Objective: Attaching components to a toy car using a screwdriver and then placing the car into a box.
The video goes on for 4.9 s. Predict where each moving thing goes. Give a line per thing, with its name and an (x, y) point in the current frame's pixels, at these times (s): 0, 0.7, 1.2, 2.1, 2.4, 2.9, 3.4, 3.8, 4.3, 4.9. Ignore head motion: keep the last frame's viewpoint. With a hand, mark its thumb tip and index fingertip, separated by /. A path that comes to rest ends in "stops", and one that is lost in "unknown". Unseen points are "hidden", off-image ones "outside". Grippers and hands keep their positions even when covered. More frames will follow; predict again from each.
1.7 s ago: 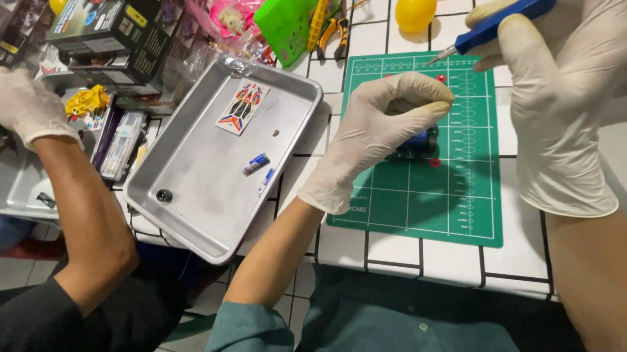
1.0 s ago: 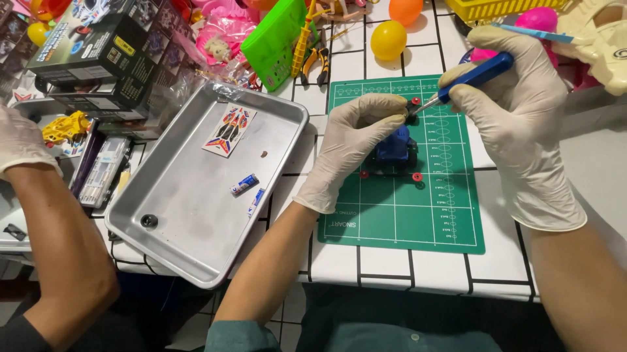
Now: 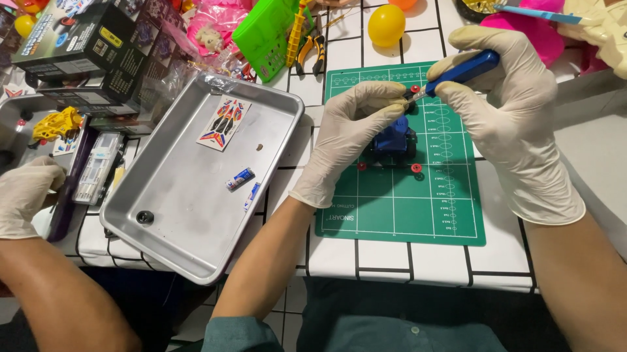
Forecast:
blue-handled screwdriver: (456, 74) (448, 84) (451, 80) (454, 79) (455, 79) (457, 79) (441, 109) (431, 131) (427, 133) (426, 136)
left hand: (403, 111)/(403, 91) (402, 109)/(403, 87) (402, 111)/(406, 89) (406, 116)/(407, 92) (404, 114)/(405, 92) (406, 118)/(405, 90) (406, 140)/(406, 124) (410, 191)/(418, 145) (412, 182)/(415, 148) (413, 181)/(419, 145)
right hand: (434, 80)/(458, 38) (431, 87)/(455, 33) (432, 87)/(470, 39) (438, 81)/(472, 39) (437, 80)/(471, 40) (440, 80)/(475, 38) (430, 118)/(436, 76) (428, 145)/(424, 116) (425, 148)/(418, 118) (425, 150)/(417, 121)

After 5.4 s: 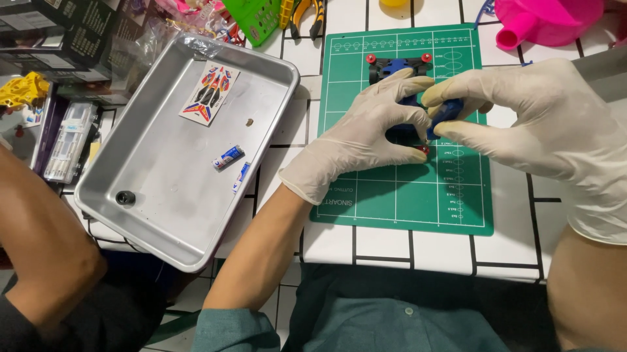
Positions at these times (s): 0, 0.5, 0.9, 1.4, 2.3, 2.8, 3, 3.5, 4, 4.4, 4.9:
left hand: (424, 161)/(421, 145) (421, 160)/(417, 146) (421, 159)/(418, 147) (421, 158)/(418, 145) (411, 154)/(421, 152) (414, 166)/(418, 151) (411, 163)/(419, 150) (412, 155)/(418, 143) stops
right hand: (445, 131)/(431, 95) (442, 122)/(420, 91) (445, 123)/(430, 94) (439, 131)/(427, 99) (437, 135)/(436, 101) (446, 124)/(433, 99) (440, 142)/(441, 112) (445, 127)/(431, 94) (440, 131)/(427, 98) (438, 131)/(421, 91) (436, 142)/(433, 107)

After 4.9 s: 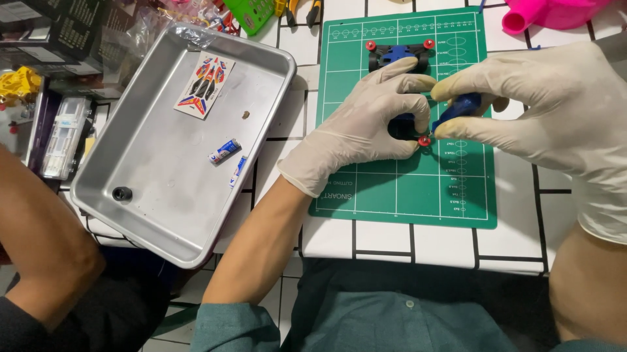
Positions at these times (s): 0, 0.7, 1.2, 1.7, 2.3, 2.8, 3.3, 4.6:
blue-handled screwdriver: (455, 110) (453, 113) (454, 113) (454, 113) (454, 113) (458, 113) (463, 107) (492, 43)
left hand: (415, 146)/(417, 135) (413, 144)/(416, 132) (416, 144)/(416, 132) (415, 143)/(416, 133) (414, 143)/(415, 135) (414, 144)/(416, 135) (415, 144)/(415, 134) (371, 63)/(375, 55)
right hand: (438, 133)/(435, 96) (444, 121)/(428, 101) (438, 131)/(433, 111) (434, 135)/(437, 109) (431, 138)/(434, 107) (433, 138)/(432, 101) (433, 132)/(446, 95) (505, 42)/(489, 32)

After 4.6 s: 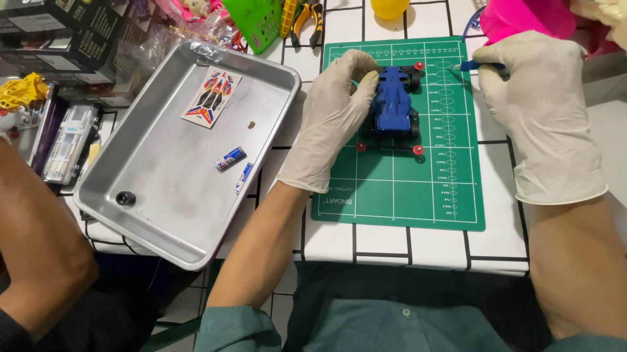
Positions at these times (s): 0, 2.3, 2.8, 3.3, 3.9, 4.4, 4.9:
blue-handled screwdriver: (476, 66) (471, 90) stops
blue toy car: (392, 105) (400, 103) (397, 97) (333, 27) (337, 28) (367, 76) (365, 93)
gray cardboard box base: (607, 147) (607, 147) (574, 146) (545, 146) (401, 137) (396, 146) (396, 146)
left hand: (371, 79)/(375, 72) (397, 97)/(375, 110) (396, 89)/(380, 104) (311, 16)/(306, 35) (318, 16)/(305, 42) (353, 64)/(338, 87) (353, 83)/(338, 105)

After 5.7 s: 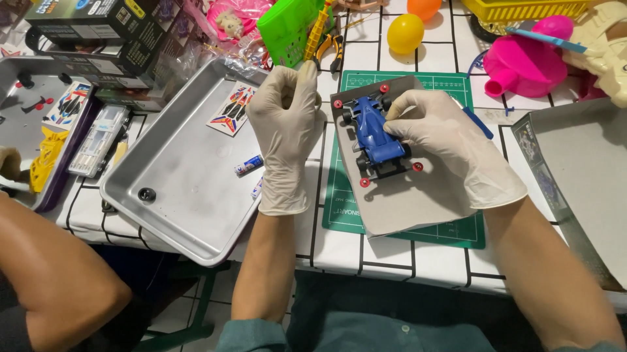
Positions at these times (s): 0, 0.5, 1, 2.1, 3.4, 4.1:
blue toy car: (375, 134) (371, 141) (377, 140) (385, 141) (392, 133) (392, 133)
left hand: (309, 65)/(307, 99) (241, 87)/(226, 87) (242, 133)/(220, 112) (253, 125)/(232, 102) (244, 67)/(247, 79) (453, 176)/(439, 153)
right hand: (386, 127)/(389, 126) (377, 128)/(382, 128) (382, 130)/(381, 124) (390, 129)/(385, 120) (418, 109)/(412, 99) (451, 177)/(448, 139)

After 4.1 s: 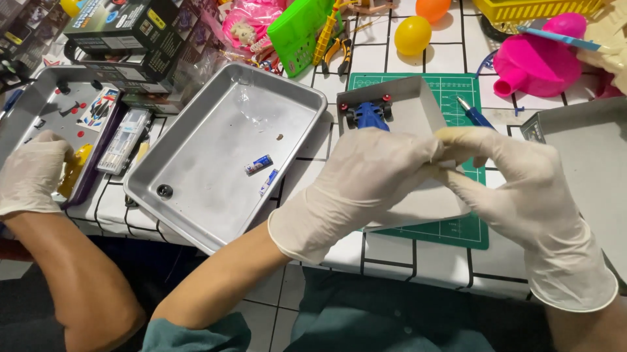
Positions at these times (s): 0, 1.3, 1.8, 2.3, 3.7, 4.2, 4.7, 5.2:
printed toy car box lid: (590, 161) (590, 161) (528, 146) (456, 127) (400, 126) (402, 138) (395, 138) (390, 139)
left hand: (444, 172)/(429, 149) (387, 220)/(379, 209) (386, 217)/(383, 203) (370, 175)/(338, 91) (354, 134)/(327, 103) (352, 138)/(331, 116) (356, 166)/(332, 131) (365, 188)/(337, 135)
right hand: (443, 173)/(438, 136) (569, 251)/(606, 202) unknown

